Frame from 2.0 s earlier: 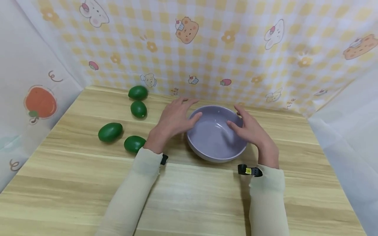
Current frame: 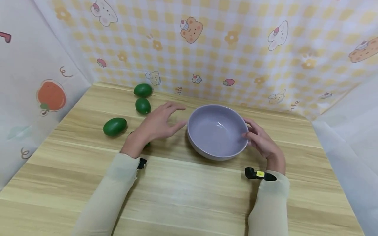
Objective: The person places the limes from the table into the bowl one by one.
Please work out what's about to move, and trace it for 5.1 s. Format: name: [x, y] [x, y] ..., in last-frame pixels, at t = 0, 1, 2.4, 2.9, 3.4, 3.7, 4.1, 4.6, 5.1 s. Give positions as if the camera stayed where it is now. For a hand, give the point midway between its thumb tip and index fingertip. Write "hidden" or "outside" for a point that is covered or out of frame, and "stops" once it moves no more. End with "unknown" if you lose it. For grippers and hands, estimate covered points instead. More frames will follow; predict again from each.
green lime: [139, 140] [139, 140] [139, 140] [141, 139] [142, 136] [143, 132] [144, 121] [153, 115] [157, 111]
left hand: [183, 115] [166, 121] [142, 138] [145, 143] [145, 140] [146, 135] [147, 123] [155, 116] [159, 111]

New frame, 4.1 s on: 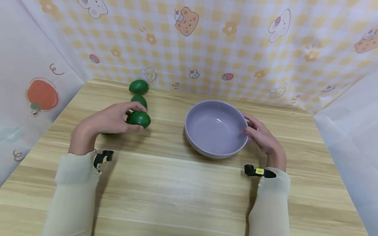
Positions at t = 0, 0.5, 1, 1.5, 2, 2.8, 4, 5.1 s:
green lime: [139, 120] [148, 113] [152, 109] [165, 103] [168, 100] [180, 100] [201, 100] [206, 109]
left hand: [142, 122] [151, 114] [155, 109] [166, 102] [171, 99] [182, 98] [203, 100] [210, 110]

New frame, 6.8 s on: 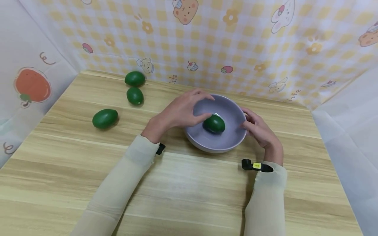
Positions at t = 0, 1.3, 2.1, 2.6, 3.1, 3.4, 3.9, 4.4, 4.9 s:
left hand: [210, 108] [189, 105] [166, 108] [152, 107] [141, 106] [131, 105] [121, 106] [112, 111] [111, 113]

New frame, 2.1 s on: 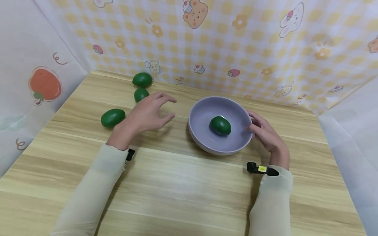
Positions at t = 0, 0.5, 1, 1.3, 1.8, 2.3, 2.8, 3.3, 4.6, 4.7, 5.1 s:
green lime: [113, 118] [113, 118] [113, 118] [113, 118] [113, 118] [113, 118] [115, 117] [116, 116] [118, 106] [120, 105] [124, 103]
left hand: [173, 109] [159, 108] [149, 107] [139, 106] [129, 106] [121, 111] [119, 113] [119, 118] [122, 104] [122, 102] [124, 98]

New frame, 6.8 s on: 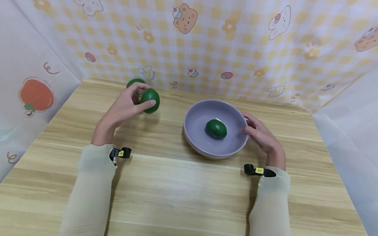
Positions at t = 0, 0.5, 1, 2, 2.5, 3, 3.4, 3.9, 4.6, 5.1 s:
green lime: [150, 101] [161, 99] [170, 98] [185, 102] [189, 103] [192, 104] [194, 105] [196, 107] [199, 110] [199, 111]
left hand: [150, 95] [161, 94] [170, 92] [186, 97] [189, 98] [193, 99] [196, 100] [200, 103] [205, 110] [205, 112]

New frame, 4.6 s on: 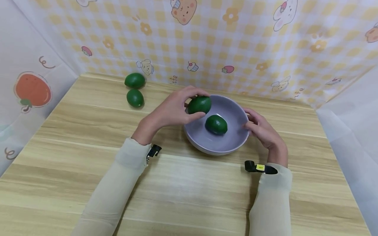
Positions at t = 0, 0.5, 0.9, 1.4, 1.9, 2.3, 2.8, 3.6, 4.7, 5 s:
green lime: [199, 106] [199, 107] [199, 119] [215, 137] stops
left hand: [205, 106] [205, 108] [206, 110] [200, 108] [186, 103] [174, 99] [161, 97] [152, 96] [144, 99] [142, 99]

